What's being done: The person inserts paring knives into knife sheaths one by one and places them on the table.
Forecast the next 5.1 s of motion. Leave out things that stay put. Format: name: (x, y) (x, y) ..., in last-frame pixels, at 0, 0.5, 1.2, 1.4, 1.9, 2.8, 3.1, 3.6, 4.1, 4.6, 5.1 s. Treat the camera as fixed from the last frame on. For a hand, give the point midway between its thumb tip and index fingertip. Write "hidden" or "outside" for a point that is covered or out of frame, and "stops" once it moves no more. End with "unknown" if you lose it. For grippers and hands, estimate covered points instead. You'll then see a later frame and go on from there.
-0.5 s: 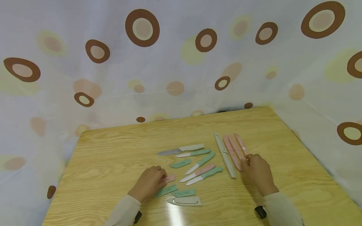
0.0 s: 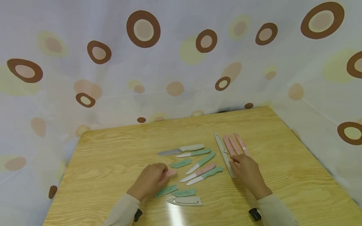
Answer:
pink knife sheath: (169, 174) (171, 160) (170, 163) (170, 163) (170, 163) (171, 160) (172, 159) (175, 163) (180, 165) (180, 165) (196, 153)
pink-handled paring knife: (197, 173) (197, 173) (197, 173) (197, 173) (195, 172) (201, 157) (201, 160) (198, 161) (191, 164) (191, 165) (207, 155)
left hand: (173, 171) (176, 160) (175, 162) (175, 163) (175, 163) (175, 160) (175, 159) (179, 162) (184, 164) (184, 164) (179, 157)
right hand: (232, 158) (208, 166) (201, 170) (201, 171) (201, 169) (207, 156) (207, 158) (204, 159) (199, 162) (198, 163) (215, 156)

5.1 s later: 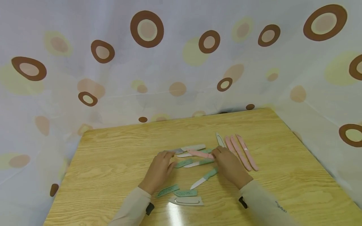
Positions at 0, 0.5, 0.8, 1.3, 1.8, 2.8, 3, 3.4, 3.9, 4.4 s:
pink knife sheath: (197, 153) (248, 140) stops
pink-handled paring knife: (209, 156) (253, 148) stops
left hand: (181, 157) (183, 163) (182, 165) (182, 164) (185, 164) (183, 165) (183, 161) (181, 160) (179, 163) (178, 164)
right hand: (217, 156) (255, 153) (258, 155) (255, 150) (235, 158) (226, 166) (221, 170) (210, 174) (207, 162) (206, 162)

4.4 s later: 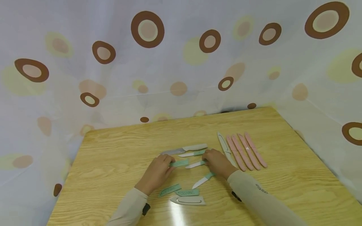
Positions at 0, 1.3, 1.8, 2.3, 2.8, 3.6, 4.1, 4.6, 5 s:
green knife sheath: (179, 163) (176, 160) (179, 161) (187, 163) (188, 164) (256, 139) stops
green-handled paring knife: (203, 163) (206, 158) (205, 159) (199, 161) (199, 163) (263, 146) (261, 148) stops
left hand: (179, 163) (177, 160) (179, 161) (186, 163) (186, 162) (175, 180) (172, 182) (175, 180) (175, 188)
right hand: (207, 161) (213, 157) (211, 158) (205, 160) (206, 161) (268, 153) (264, 153) (255, 147) (237, 161)

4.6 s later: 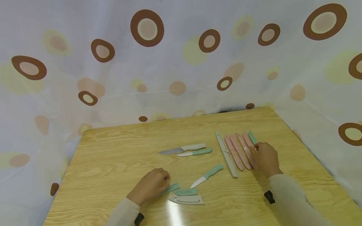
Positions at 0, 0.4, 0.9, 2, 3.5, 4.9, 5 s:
green knife sheath: (171, 188) (171, 188) (171, 187) (175, 165) (175, 165) (182, 166) (183, 166)
green-handled paring knife: (206, 176) (206, 176) (206, 176) (207, 176) (205, 161) (195, 165) (195, 165)
left hand: (173, 179) (174, 187) (174, 186) (179, 164) (178, 165) (185, 165) (185, 166)
right hand: (253, 146) (235, 160) (227, 168) (210, 174) (210, 158) (201, 161) (202, 162)

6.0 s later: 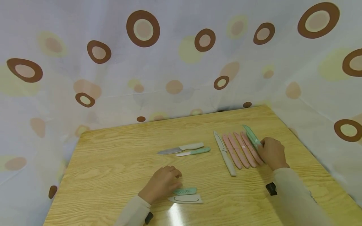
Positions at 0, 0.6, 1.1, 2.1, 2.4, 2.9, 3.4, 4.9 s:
green knife sheath: (186, 191) (186, 191) (186, 191) (188, 192) (187, 188) (188, 186) (185, 173) (178, 165)
left hand: (185, 178) (184, 181) (185, 181) (191, 186) (191, 185) (188, 180) (189, 171) (183, 164)
right hand: (260, 144) (263, 148) (265, 145) (232, 153) (231, 157) (228, 161) (217, 157) (202, 158)

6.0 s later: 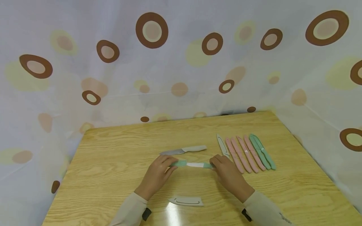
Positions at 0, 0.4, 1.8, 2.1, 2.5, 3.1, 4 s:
green knife sheath: (178, 163) (179, 163) (227, 149) (258, 138) (265, 141) stops
green-handled paring knife: (206, 165) (205, 165) (237, 156) (266, 149) (271, 151) (269, 149) (269, 149)
left hand: (182, 163) (183, 163) (189, 179) (191, 195) stops
right hand: (215, 165) (214, 164) (239, 156) (268, 152) (274, 156) (271, 147) (239, 157)

